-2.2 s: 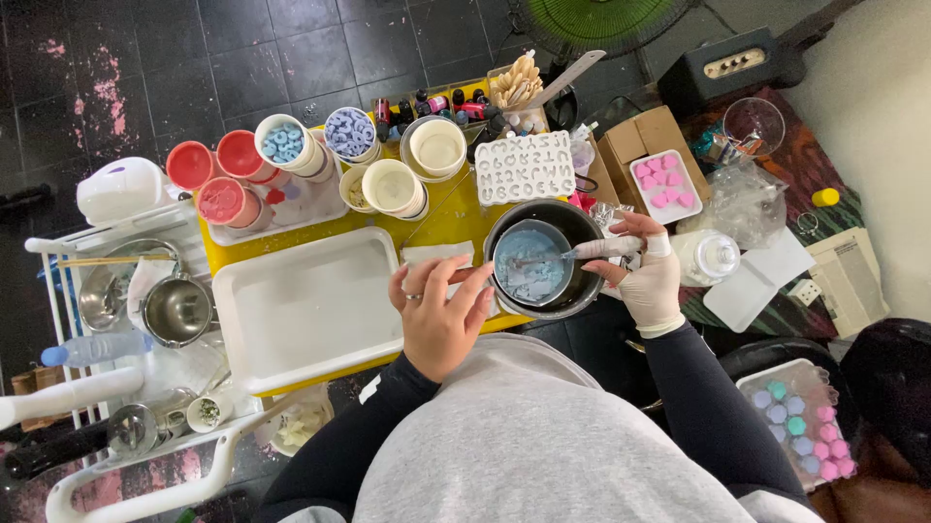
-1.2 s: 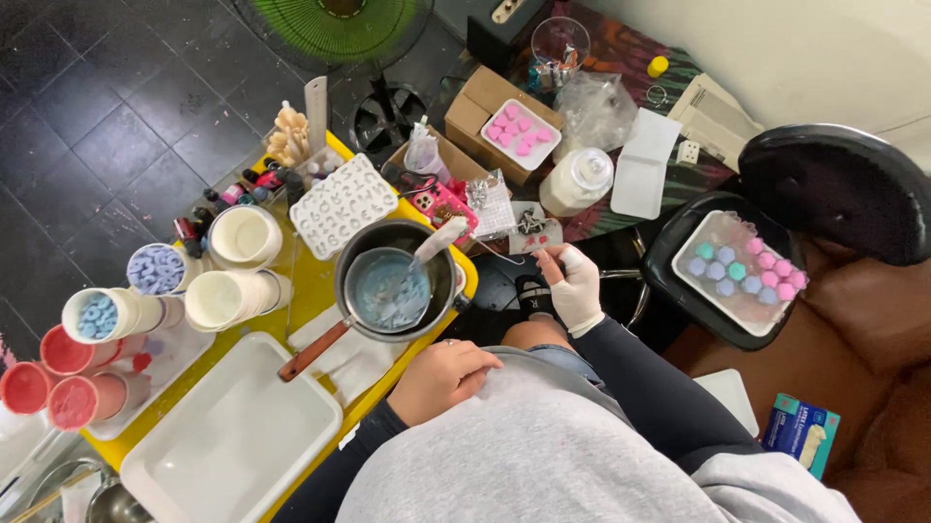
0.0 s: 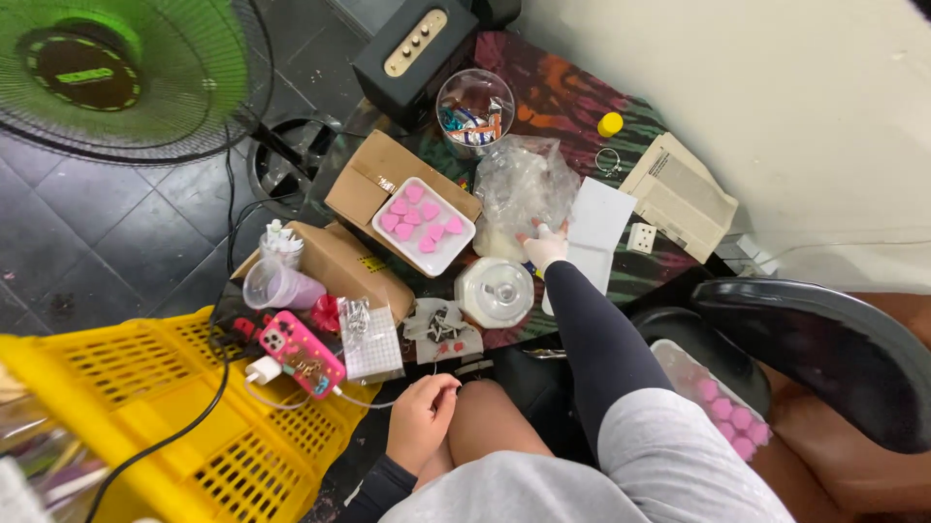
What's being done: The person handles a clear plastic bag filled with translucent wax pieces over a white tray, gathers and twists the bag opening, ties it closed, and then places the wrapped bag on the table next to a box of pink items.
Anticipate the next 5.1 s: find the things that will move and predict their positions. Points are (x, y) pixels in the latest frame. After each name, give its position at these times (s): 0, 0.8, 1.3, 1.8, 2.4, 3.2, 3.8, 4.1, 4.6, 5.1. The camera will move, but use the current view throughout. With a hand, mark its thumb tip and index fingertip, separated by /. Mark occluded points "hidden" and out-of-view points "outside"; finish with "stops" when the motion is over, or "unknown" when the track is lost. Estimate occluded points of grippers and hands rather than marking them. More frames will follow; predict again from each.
clear plastic bag: (524, 186) (530, 173) (535, 200) (535, 203) (544, 195) outside outside outside outside outside
left hand: (451, 392)/(453, 384) (461, 370)/(467, 363) (467, 376)/(472, 371) (462, 373)/(466, 365) (445, 356)/(446, 346) outside outside outside outside outside
right hand: (517, 234)/(536, 217) (563, 201)/(564, 189) (549, 237)/(556, 238) (536, 225)/(532, 211) (554, 212)/(565, 206) outside outside outside outside outside

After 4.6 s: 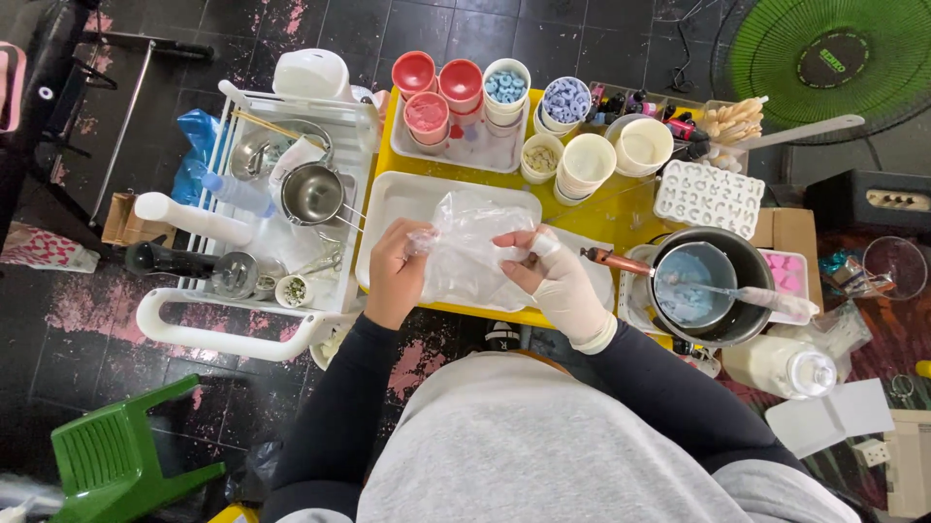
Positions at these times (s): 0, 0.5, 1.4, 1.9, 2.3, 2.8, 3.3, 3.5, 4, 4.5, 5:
clear plastic bag: (471, 250) (478, 236) (481, 223) (461, 215) (467, 220) (470, 217) (480, 203) (478, 204) (478, 212) (476, 216) (461, 231)
small clear plastic cup: hidden hidden hidden hidden hidden (516, 228) (502, 223) (499, 218) (531, 230) (530, 240) (541, 219)
left hand: (422, 245)/(431, 231) (422, 218)/(432, 183) (425, 228)/(424, 231) (381, 268)/(376, 260) (416, 245)/(381, 245) (423, 221)/(400, 219) (501, 260)/(500, 237) (498, 257)/(492, 239) (478, 246)/(470, 225) (464, 254)/(464, 224) (400, 280)/(423, 233)
right hand: (502, 274)/(498, 244) (514, 279)/(512, 224) (551, 247)/(550, 231) (519, 270)/(502, 262) (495, 274)/(519, 246) (525, 260)/(527, 251) (515, 268)/(500, 260) (516, 259)/(499, 238) (527, 258)/(530, 252) (519, 266)/(540, 255) (575, 246)/(547, 235)

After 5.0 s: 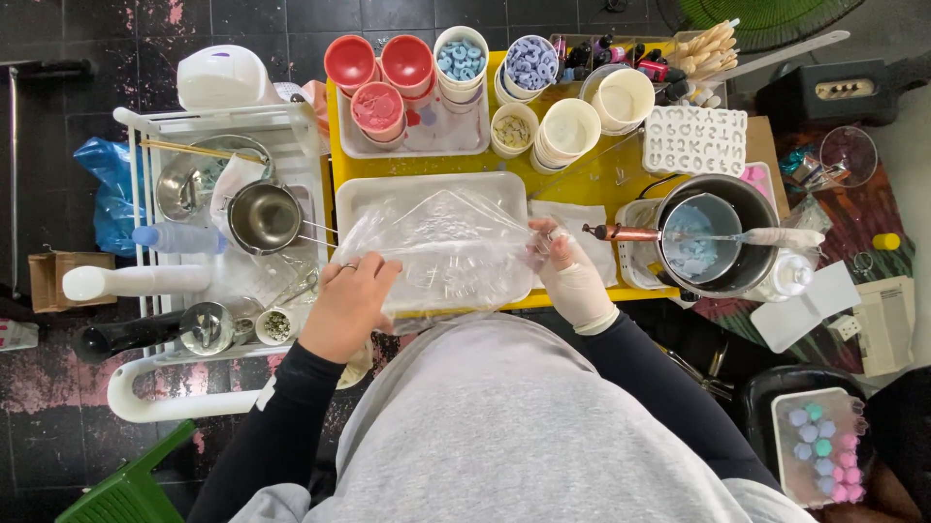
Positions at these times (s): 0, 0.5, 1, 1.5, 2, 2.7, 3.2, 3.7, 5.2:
clear plastic bag: (439, 254) (420, 259) (311, 338) (213, 334) (191, 330) (239, 328) (273, 307) (272, 299) (315, 290)
small clear plastic cup: (540, 244) (525, 234) (437, 254) (372, 223) (322, 204) stops
left hand: (390, 327)/(398, 270) (344, 275)/(310, 249) (158, 453)/(142, 351) (75, 472)/(72, 390) (73, 468)/(74, 387) (74, 439)/(162, 341) (188, 373)/(236, 328) (180, 351)/(238, 308) (233, 388)/(291, 360)
right hand: (568, 241)/(530, 227) (568, 228)/(527, 211) (467, 242)/(451, 233) (386, 246)/(395, 202) (377, 217)/(368, 168) (342, 322)/(329, 272) (346, 323)/(331, 310) (340, 317)/(300, 287) (385, 218)/(365, 173)

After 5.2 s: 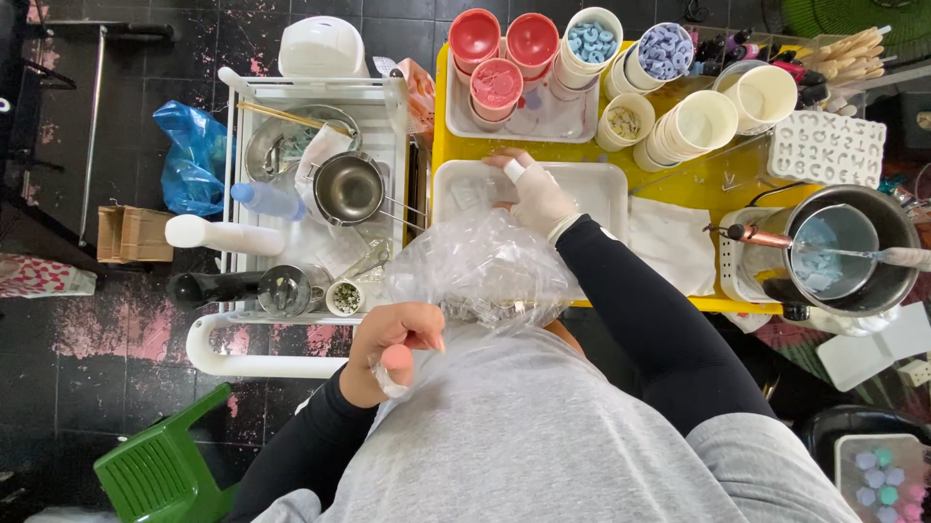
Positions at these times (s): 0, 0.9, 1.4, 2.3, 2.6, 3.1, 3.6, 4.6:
clear plastic bag: (477, 276) (462, 282) (444, 286) (468, 276) (463, 274) (471, 268) (463, 266) (453, 271)
small clear plastic cup: hidden hidden hidden hidden (516, 270) (577, 189) (519, 186) hidden
left hand: (404, 365)/(435, 343) (406, 353)/(404, 329) (397, 352)/(393, 328) (425, 322)/(419, 307) (417, 313)/(412, 300) (390, 331)/(390, 317) (398, 327)/(399, 315) (375, 378)/(415, 315)
right hand: (496, 210)/(487, 162) (450, 305)/(426, 285) (448, 297)/(446, 280) (507, 282)/(503, 250) (513, 287)/(507, 252) (572, 217)/(576, 178) (544, 212)/(514, 201) (488, 255)/(483, 218)

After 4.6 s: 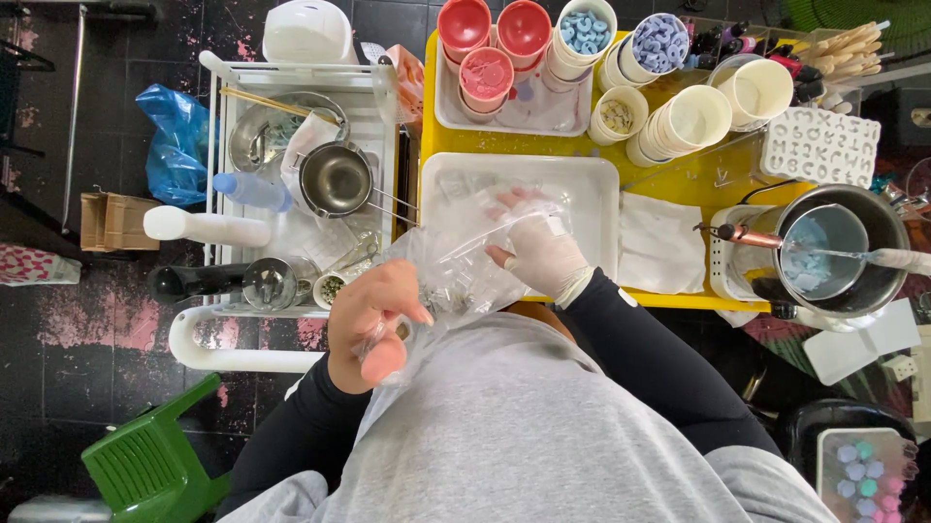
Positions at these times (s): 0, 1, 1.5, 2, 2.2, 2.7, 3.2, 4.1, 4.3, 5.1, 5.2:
clear plastic bag: (458, 269) (449, 272) (460, 271) (469, 285) (480, 291) (462, 273) (464, 268) (475, 264) (478, 256) (483, 257) (486, 257)
small clear plastic cup: hidden hidden hidden (456, 255) (439, 265) (386, 275) (376, 279) (384, 268) (382, 265) (381, 274) (381, 275)
small clear plastic cup: hidden hidden hidden hidden hidden hidden hidden hidden (481, 309) (557, 190) (560, 188)
left hand: (378, 379)/(419, 314) (397, 325)/(406, 284) (400, 327)/(411, 285) (459, 304)/(436, 233) (461, 280)/(447, 221) (408, 273)/(413, 235) (399, 279)/(405, 240) (407, 270)/(413, 231) (404, 267)/(408, 228) (399, 275)/(405, 238) (398, 275)/(407, 241)
right hand: (491, 251)/(486, 213) (442, 265)/(446, 246) (471, 269)/(453, 263) (480, 260)/(466, 246) (462, 278)/(448, 251) (455, 264)/(431, 239) (435, 274)/(441, 249) (457, 285)/(444, 271) (500, 304)/(487, 295) (550, 208)/(550, 180) (553, 208)/(559, 170)

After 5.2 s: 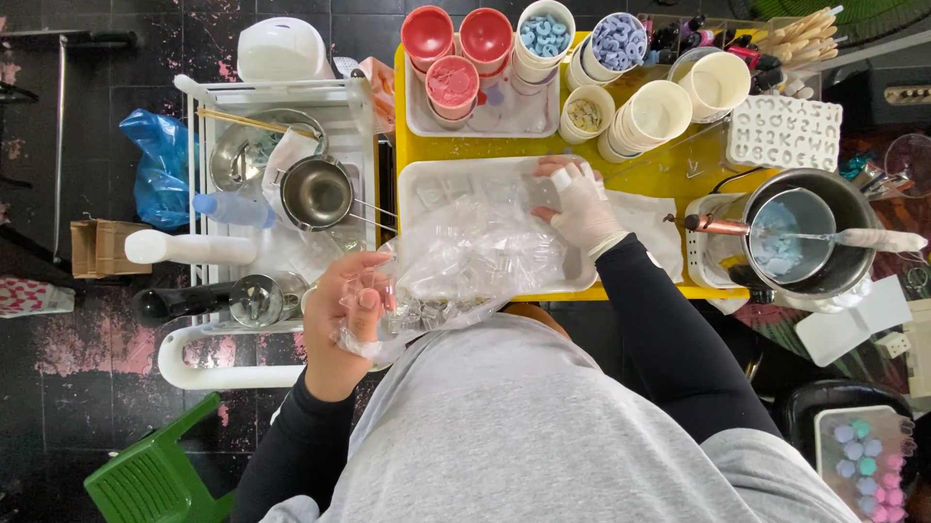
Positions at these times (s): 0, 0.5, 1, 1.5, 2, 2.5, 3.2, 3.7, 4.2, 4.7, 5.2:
clear plastic bag: (463, 269) (468, 269) (465, 262) (463, 254) (483, 247) (500, 258) (464, 265) (447, 269) (425, 279) stops
small clear plastic cup: (359, 293) (369, 301) (373, 292) (377, 280) (430, 254) hidden hidden hidden hidden hidden hidden
small clear plastic cup: (540, 192) (537, 194) (522, 185) (531, 189) (541, 193) stops
left hand: (375, 293)/(384, 257) (387, 300)/(395, 268) (390, 295)/(400, 263) (394, 274)/(399, 245) (450, 248)/(448, 210) (477, 275)/(454, 203) (425, 409)/(375, 264) (407, 398)/(339, 248) (383, 407)/(303, 264) (389, 403)/(313, 252) (372, 409)/(301, 261)
right hand: (533, 212)/(535, 175) (534, 213)/(528, 177) (500, 201)/(511, 157) (463, 200)/(446, 197) (498, 219)/(486, 209) (581, 227)/(581, 228) (569, 221)/(572, 199) (451, 304)/(411, 287) (449, 291)/(437, 252) (418, 290)/(385, 265) (417, 282)/(399, 258)

